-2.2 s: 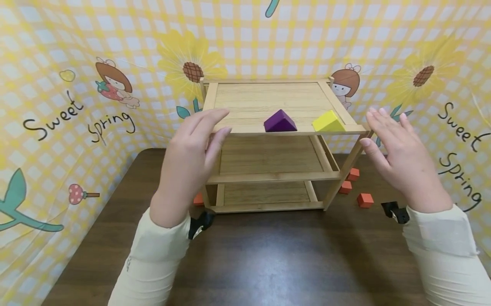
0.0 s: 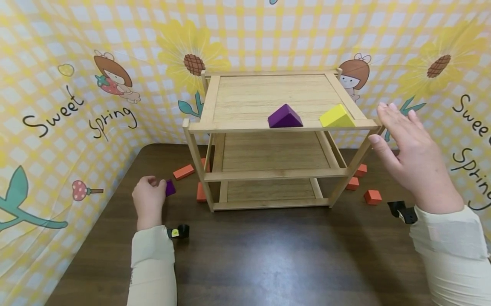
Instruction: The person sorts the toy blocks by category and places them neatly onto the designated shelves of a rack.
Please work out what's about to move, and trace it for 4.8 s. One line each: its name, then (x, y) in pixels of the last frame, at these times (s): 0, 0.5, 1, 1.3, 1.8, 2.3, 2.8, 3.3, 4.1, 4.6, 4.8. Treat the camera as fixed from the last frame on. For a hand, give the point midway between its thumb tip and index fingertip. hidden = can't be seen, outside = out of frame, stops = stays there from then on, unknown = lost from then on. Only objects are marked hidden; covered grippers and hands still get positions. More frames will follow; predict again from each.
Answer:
purple triangular block: (170, 188) (170, 187) (169, 185) (169, 186) (171, 187) (172, 188) (174, 189) (174, 187) (174, 180) (176, 177) (179, 175)
left hand: (152, 179) (158, 182) (162, 183) (165, 187) (166, 187) (167, 187) (168, 188) (169, 186) (169, 179) (171, 176) (171, 174)

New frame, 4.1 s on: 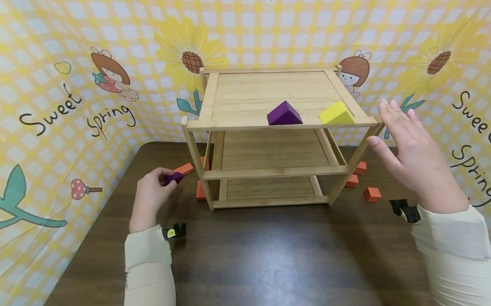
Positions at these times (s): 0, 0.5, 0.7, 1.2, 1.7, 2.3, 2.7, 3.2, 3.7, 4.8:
purple triangular block: (173, 178) (175, 175) (177, 173) (175, 168) (173, 161) (169, 157) (165, 153) (164, 150) (166, 142) (206, 117)
left hand: (168, 177) (170, 174) (170, 173) (167, 167) (164, 160) (160, 156) (155, 153) (151, 150) (152, 144) (192, 117)

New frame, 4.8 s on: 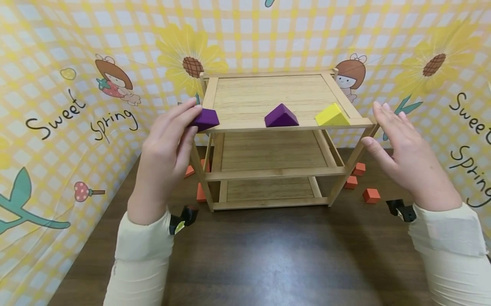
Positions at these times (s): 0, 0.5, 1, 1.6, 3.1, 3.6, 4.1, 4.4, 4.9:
purple triangular block: (205, 119) (221, 116) (228, 118) stops
left hand: (191, 119) (209, 113) (216, 114) (216, 114) (194, 121) (162, 141) (169, 155) (175, 163) (186, 178)

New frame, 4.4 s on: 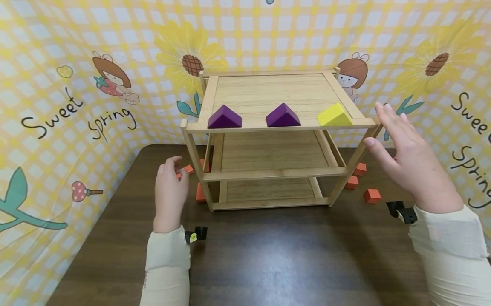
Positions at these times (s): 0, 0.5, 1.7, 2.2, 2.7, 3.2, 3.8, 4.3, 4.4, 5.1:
orange rectangular block: (201, 193) (201, 193) (200, 190) (199, 189) (197, 190) (195, 190) (190, 185) (185, 181) (183, 181) (180, 186)
left hand: (175, 163) (185, 178) (191, 188) (192, 188) (191, 190) (192, 189) (186, 184) (180, 179) (179, 178) (176, 182)

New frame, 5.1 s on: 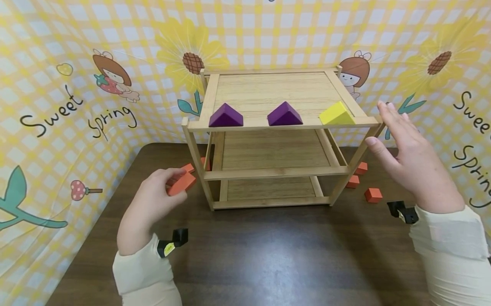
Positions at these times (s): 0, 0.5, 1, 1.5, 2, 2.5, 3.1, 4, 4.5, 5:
orange rectangular block: (181, 184) (186, 187) (199, 187) (214, 183) (225, 179) (242, 179) (263, 175) (292, 165) (305, 167) (316, 165)
left hand: (177, 181) (182, 185) (194, 185) (208, 182) (219, 178) (235, 178) (255, 177) (282, 166) (294, 167) (304, 166)

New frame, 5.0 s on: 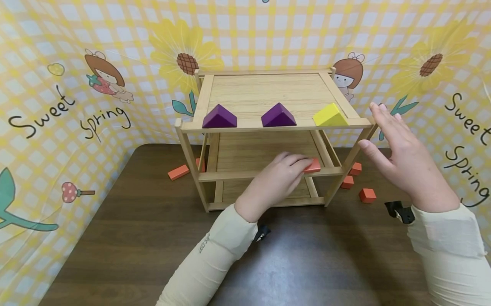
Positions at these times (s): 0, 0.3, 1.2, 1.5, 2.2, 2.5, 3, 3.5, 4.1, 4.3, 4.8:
orange rectangular block: (310, 166) (315, 166) (325, 167) (326, 168) (327, 168) (326, 168) (321, 169) stops
left hand: (299, 167) (304, 166) (313, 168) (314, 169) (315, 169) (313, 168) (307, 168) (296, 171) (264, 168) (246, 165) (187, 154)

